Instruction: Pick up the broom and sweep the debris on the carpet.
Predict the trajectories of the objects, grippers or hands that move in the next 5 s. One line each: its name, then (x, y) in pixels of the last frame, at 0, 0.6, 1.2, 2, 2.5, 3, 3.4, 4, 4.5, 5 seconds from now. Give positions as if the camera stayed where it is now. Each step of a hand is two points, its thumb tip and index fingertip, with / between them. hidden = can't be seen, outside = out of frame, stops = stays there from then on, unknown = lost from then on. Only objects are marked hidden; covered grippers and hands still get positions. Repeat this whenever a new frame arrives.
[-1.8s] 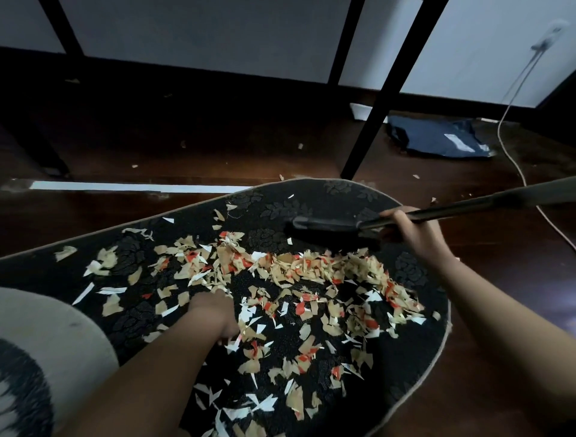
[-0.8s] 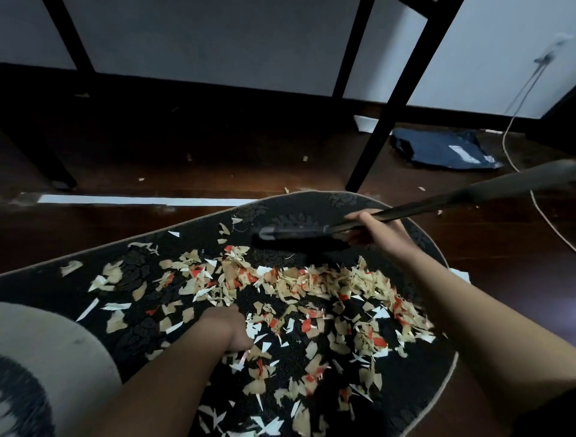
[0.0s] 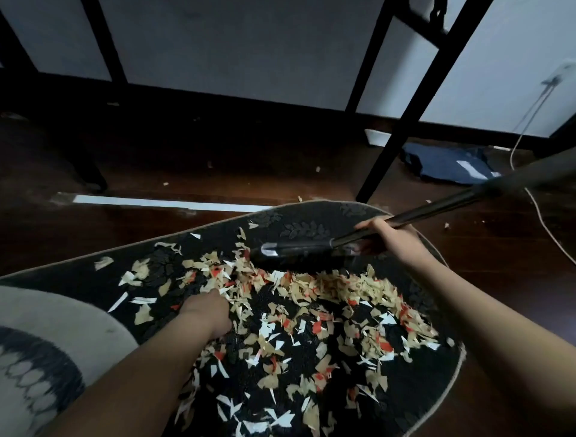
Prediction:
black long-handled broom: (412, 216) (343, 215) (352, 200) (338, 198) (358, 197) (332, 204) (338, 189) (346, 203) (345, 221) (307, 186)
left hand: (231, 314)/(220, 304) (198, 320)/(190, 303) (195, 318)/(186, 300) (187, 326)/(179, 312) (187, 326)/(180, 311) (185, 330)/(179, 313) (185, 326)/(177, 308) (178, 332)/(172, 315) (180, 342)/(174, 325) (112, 331)/(105, 306)
right hand: (368, 225)/(355, 230) (300, 219)/(293, 226) (309, 205)/(302, 212) (302, 203)/(293, 217) (324, 203)/(313, 210) (289, 217)/(282, 223) (308, 196)/(309, 214) (309, 215)/(295, 223) (304, 235)/(291, 243) (254, 201)/(246, 213)

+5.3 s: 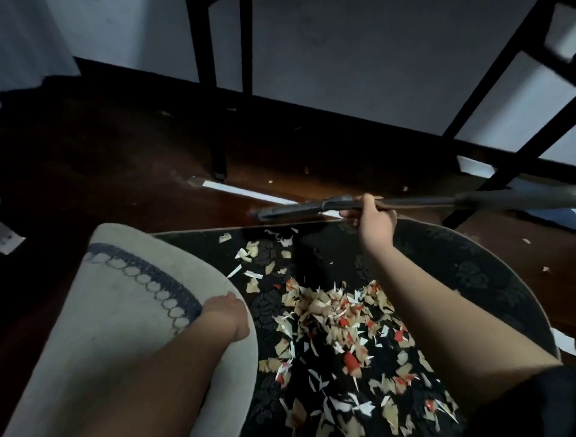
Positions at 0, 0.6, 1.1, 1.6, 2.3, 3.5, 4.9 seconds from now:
black long-handled broom: (400, 203) (385, 227) (375, 223) (396, 211) (403, 210) (373, 217) (370, 217)
left hand: (245, 318)/(237, 298) (236, 337)/(228, 325) (242, 345)/(232, 324) (244, 340)/(231, 323) (243, 347)/(231, 322) (239, 354)/(230, 322) (239, 357)/(232, 319)
right hand: (362, 198)/(352, 205) (357, 228)/(347, 234) (344, 223)/(336, 230) (373, 208)/(361, 218) (379, 208)/(370, 223) (343, 221)/(338, 232) (338, 221)/(332, 229)

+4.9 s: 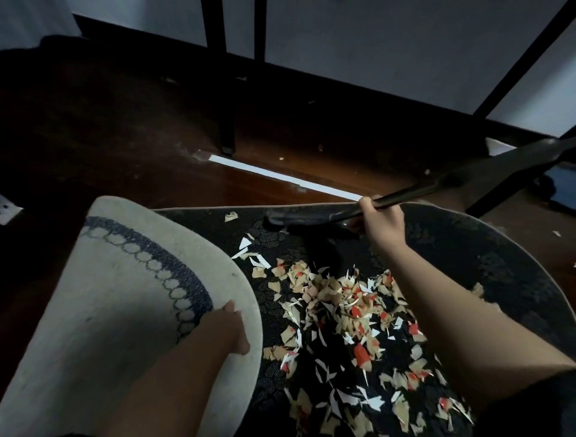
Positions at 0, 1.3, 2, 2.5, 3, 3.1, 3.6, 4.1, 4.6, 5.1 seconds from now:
black long-handled broom: (400, 196) (413, 185) (423, 174) (418, 187) (396, 201) (409, 199) (402, 198) (411, 188) (410, 184) (333, 189)
left hand: (244, 342)/(238, 301) (251, 317)/(239, 299) (246, 322)/(236, 305) (245, 321)/(236, 302) (241, 319)/(232, 302) (241, 320)/(232, 302) (240, 320)/(230, 302) (243, 319)/(234, 300) (236, 324)/(228, 310) (222, 324)/(213, 305)
right hand: (362, 200)/(354, 209) (379, 177)/(365, 193) (391, 174)/(382, 187) (385, 196)/(380, 211) (356, 208)/(351, 214) (371, 206)/(366, 215) (366, 198)/(359, 206) (374, 189)/(366, 193) (375, 189)/(367, 198) (293, 192)/(286, 204)

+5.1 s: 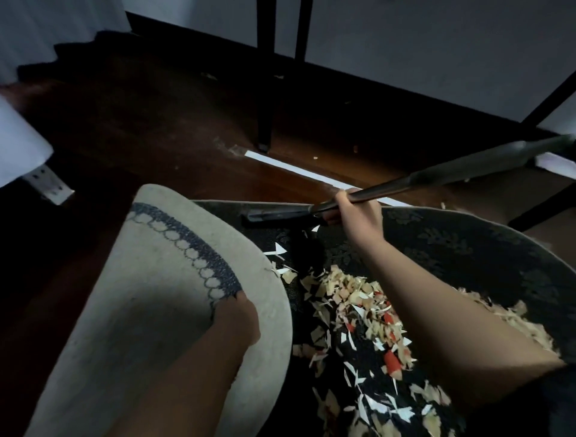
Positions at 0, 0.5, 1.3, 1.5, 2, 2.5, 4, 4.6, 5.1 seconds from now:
black long-handled broom: (380, 191) (446, 177) (446, 190) (411, 196) (461, 196) (447, 210) (479, 222) (452, 206) (466, 206)
left hand: (255, 317)/(246, 297) (260, 318)/(252, 300) (262, 316)/(253, 297) (260, 320)/(250, 299) (261, 322)/(252, 301) (257, 326)/(247, 301) (262, 335)/(254, 308) (265, 333)/(257, 309) (265, 328)/(256, 305)
right hand: (338, 192)/(329, 202) (410, 180)/(404, 192) (406, 193)/(398, 204) (368, 202)/(362, 213) (418, 196)/(408, 207) (396, 222)/(389, 231) (432, 227)/(426, 238) (415, 201)/(402, 215) (430, 207)/(424, 219)

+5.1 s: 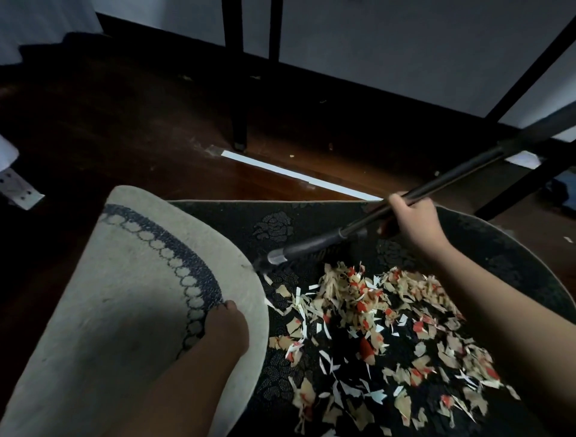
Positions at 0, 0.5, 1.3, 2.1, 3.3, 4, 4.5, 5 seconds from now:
black long-handled broom: (419, 194) (407, 202) (447, 228) (488, 227) outside (450, 347) (420, 351) (414, 354)
left hand: (241, 322)/(233, 300) (239, 324)/(232, 302) (248, 330)/(241, 310) (252, 339)/(244, 318) (260, 382)/(256, 345) (253, 381)/(246, 349) (253, 392)/(249, 341) (252, 390)/(246, 346)
right hand: (389, 197)/(383, 208) (366, 214)/(359, 223) (403, 233)/(395, 241) (441, 225)/(423, 234) (474, 312)/(445, 327) (381, 334)/(374, 341) (347, 344)/(342, 346) (346, 347)/(339, 350)

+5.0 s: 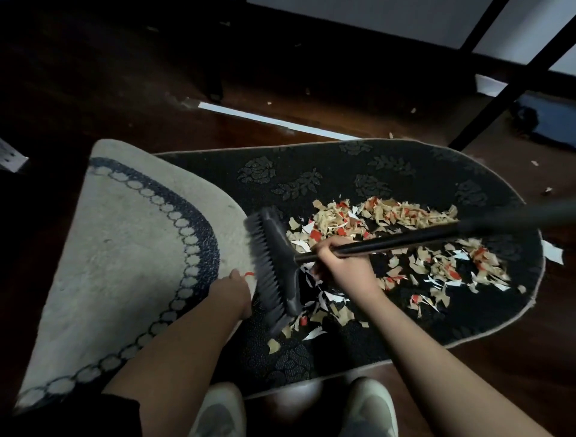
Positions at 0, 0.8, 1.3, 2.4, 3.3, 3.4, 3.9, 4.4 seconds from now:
black long-handled broom: (373, 245) (388, 252) (394, 251) (382, 256) (369, 234) (378, 238) (366, 232) (370, 236)
left hand: (246, 302)/(239, 271) (232, 286)/(230, 269) (234, 286)/(229, 268) (224, 287)/(224, 276) stops
right hand: (318, 248)/(313, 251) (336, 238)/(329, 242) (341, 237)/(334, 240) (330, 239)/(323, 246) (321, 235)/(316, 238) (332, 228)/(325, 233) (321, 230)/(315, 233) (324, 238)/(318, 239)

